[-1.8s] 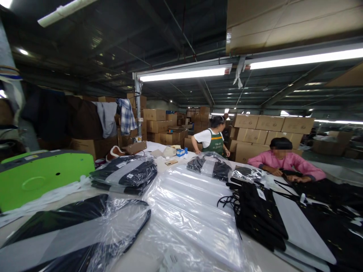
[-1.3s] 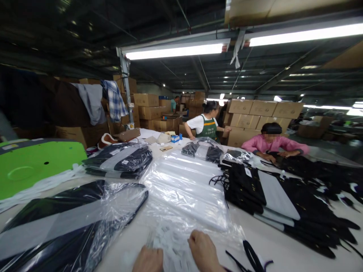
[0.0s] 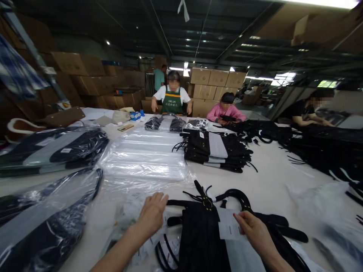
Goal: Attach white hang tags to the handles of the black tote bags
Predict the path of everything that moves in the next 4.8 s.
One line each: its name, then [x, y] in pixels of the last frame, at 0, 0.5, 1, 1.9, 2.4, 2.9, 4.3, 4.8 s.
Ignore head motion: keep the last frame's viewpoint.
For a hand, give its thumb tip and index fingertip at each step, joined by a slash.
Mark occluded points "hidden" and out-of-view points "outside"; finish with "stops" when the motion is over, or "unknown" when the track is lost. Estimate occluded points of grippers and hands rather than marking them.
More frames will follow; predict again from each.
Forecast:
rectangular white hang tag: [229, 230] [236, 236] [226, 227] [229, 228] [220, 237] [218, 238] [220, 231] [219, 232]
left hand: [156, 211]/[167, 197] [198, 206]/[203, 204] [201, 205]/[205, 201] [205, 208]/[208, 210] [209, 214]/[210, 215] [208, 215]/[211, 217] [206, 211]/[211, 215] [211, 214]/[215, 216]
right hand: [234, 212]/[237, 224] [240, 217]/[244, 228] [229, 208]/[232, 218] [231, 242]/[216, 220] [219, 223]/[214, 218] [215, 218]/[212, 221] [216, 206]/[217, 210] [216, 205]/[218, 208]

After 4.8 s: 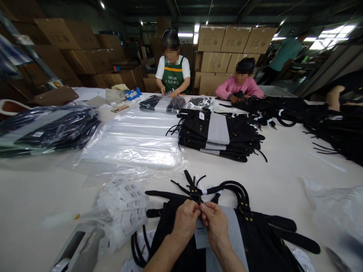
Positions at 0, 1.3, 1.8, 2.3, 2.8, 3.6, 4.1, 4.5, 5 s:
black tote bag with paper band: [220, 242] [220, 242] [220, 242] [220, 242] [225, 233] [228, 254] [225, 245] [223, 239] [223, 239]
rectangular white hang tag: [201, 234] [199, 235] [201, 236] [199, 229] [198, 223] hidden hidden hidden [178, 231]
left hand: [196, 211]/[200, 213] [194, 212]/[198, 221] [183, 143]/[182, 146] [204, 130]/[203, 136] [192, 212]/[194, 219] [191, 216]/[195, 202] unknown
right hand: [201, 203]/[205, 206] [200, 206]/[199, 210] [197, 207]/[199, 214] [196, 207]/[198, 214] [195, 230]/[195, 211] unknown

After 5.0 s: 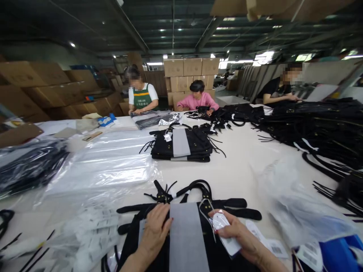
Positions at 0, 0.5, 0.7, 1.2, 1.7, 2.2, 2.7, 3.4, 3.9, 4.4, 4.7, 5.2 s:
white hang tag in clear sleeve: [225, 231] [190, 232] [186, 235] [192, 230] [174, 263] [183, 240] [189, 224] [189, 221] [180, 223] [170, 226] [164, 224] [155, 215]
left hand: [169, 219]/[171, 207] [179, 229]/[178, 234] [179, 227]/[179, 228] [165, 240]/[163, 242] [157, 239]/[160, 239] [155, 203]/[158, 202] [159, 203]/[163, 200] [164, 204]/[165, 201] [159, 203]/[161, 200] [153, 200]/[150, 199] [151, 201]/[151, 198] [146, 218]/[147, 217]
right hand: [221, 235]/[210, 216] [183, 232]/[182, 217] [179, 235]/[178, 219] [195, 235]/[188, 222] [155, 243]/[152, 235] [164, 204]/[166, 213] [167, 204]/[168, 207] [170, 205]/[170, 208] [169, 203]/[168, 208] [159, 211]/[163, 210] [154, 210]/[160, 210] [153, 215]/[158, 215]

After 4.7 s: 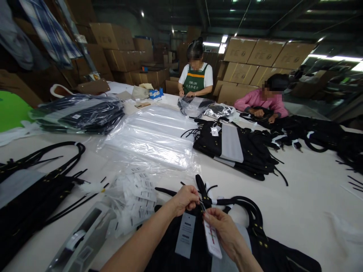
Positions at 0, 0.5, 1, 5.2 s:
black tote bag with paper band: [228, 248] [228, 248] [228, 248] [289, 142]
white hang tag in clear sleeve: [212, 238] [202, 219] [199, 216] [213, 123]
left hand: [198, 200]/[197, 196] [196, 221]/[193, 217] [206, 249]/[207, 232] [231, 95]/[216, 95]
right hand: [203, 214]/[205, 216] [201, 220]/[202, 220] [203, 218]/[202, 226] unknown

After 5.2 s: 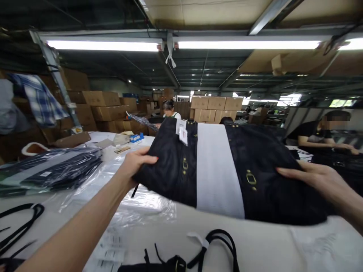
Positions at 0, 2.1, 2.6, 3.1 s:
bundle of white hang tags: [111, 249] outside [65, 261] [34, 257]
black tote bag with paper band: [218, 171] [197, 171] stops
left hand: [155, 158]/[157, 153] [83, 243]/[78, 251] [81, 241]/[73, 256] [64, 251]/[64, 244]

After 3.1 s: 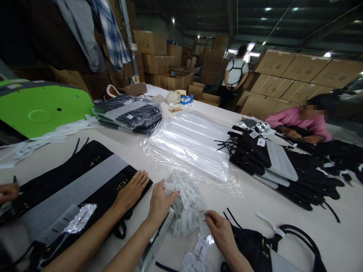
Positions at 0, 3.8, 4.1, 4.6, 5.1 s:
bundle of white hang tags: [184, 202] [187, 195] [178, 198] [187, 201] [191, 214]
rectangular white hang tag: hidden hidden [191, 209] outside outside
left hand: [174, 192]/[169, 185] [172, 177]/[171, 177] [171, 176]/[171, 179] [177, 184]/[176, 188] unknown
right hand: [207, 216]/[203, 216] [186, 205]/[185, 212] [191, 211]/[192, 219] outside outside

